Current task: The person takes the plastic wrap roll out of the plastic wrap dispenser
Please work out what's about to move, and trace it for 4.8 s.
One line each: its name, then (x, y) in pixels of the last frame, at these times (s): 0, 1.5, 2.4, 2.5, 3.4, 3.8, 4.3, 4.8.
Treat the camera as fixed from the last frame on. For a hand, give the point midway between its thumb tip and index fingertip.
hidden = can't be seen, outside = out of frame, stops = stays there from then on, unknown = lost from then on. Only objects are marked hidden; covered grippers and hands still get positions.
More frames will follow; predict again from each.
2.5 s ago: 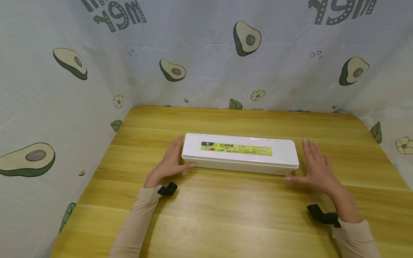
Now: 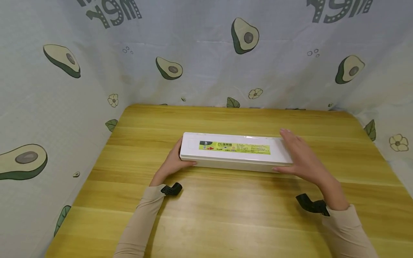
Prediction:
right hand: (284, 151) (265, 148) (256, 148) (255, 148) (245, 148) (240, 148) (235, 150) (233, 151)

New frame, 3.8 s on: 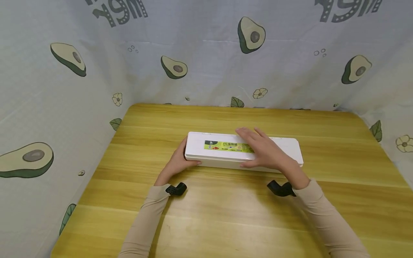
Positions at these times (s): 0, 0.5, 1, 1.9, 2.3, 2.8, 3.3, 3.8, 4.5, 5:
white dispenser lid with yellow-green label: (244, 148) (244, 148) (243, 148) (244, 148) (244, 148) (246, 143) (250, 144) (255, 146) (264, 149) (272, 150)
right hand: (246, 148) (241, 150) (239, 150) (240, 150) (240, 149) (243, 145) (246, 146) (250, 147) (258, 147) (266, 148)

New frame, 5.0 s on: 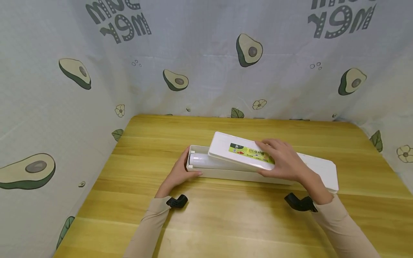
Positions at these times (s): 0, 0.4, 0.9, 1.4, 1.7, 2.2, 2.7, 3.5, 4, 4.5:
white dispenser lid with yellow-green label: (272, 159) (277, 159) (283, 159) (290, 161) (293, 162) (300, 164) (307, 166) (315, 169) (318, 170) (321, 171)
right hand: (265, 158) (270, 158) (276, 158) (282, 158) (284, 159) (290, 160) (297, 160) (303, 162) (307, 163) (310, 163)

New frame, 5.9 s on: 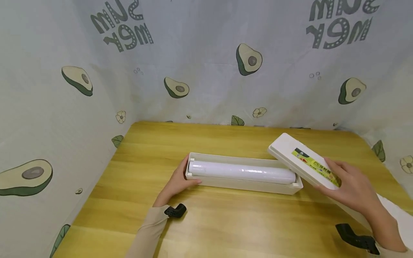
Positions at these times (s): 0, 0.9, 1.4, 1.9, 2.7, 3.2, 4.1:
white dispenser lid with yellow-green label: (339, 183) (352, 186) (360, 187) (365, 189) (371, 190) (375, 191) (382, 195)
right hand: (329, 173) (336, 174) (344, 174) (349, 174) (358, 174) (366, 175) (374, 178)

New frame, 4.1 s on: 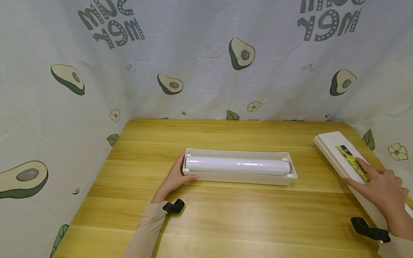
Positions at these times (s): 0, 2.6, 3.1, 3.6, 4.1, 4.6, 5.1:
white dispenser lid with yellow-green label: (372, 183) hidden hidden hidden (393, 194) stops

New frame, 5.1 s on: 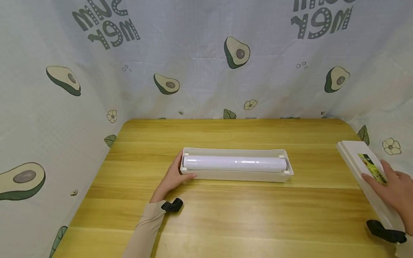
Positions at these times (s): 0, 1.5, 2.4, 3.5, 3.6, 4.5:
right hand: (388, 165) (367, 154) (345, 148) (324, 146) (323, 145) (315, 144)

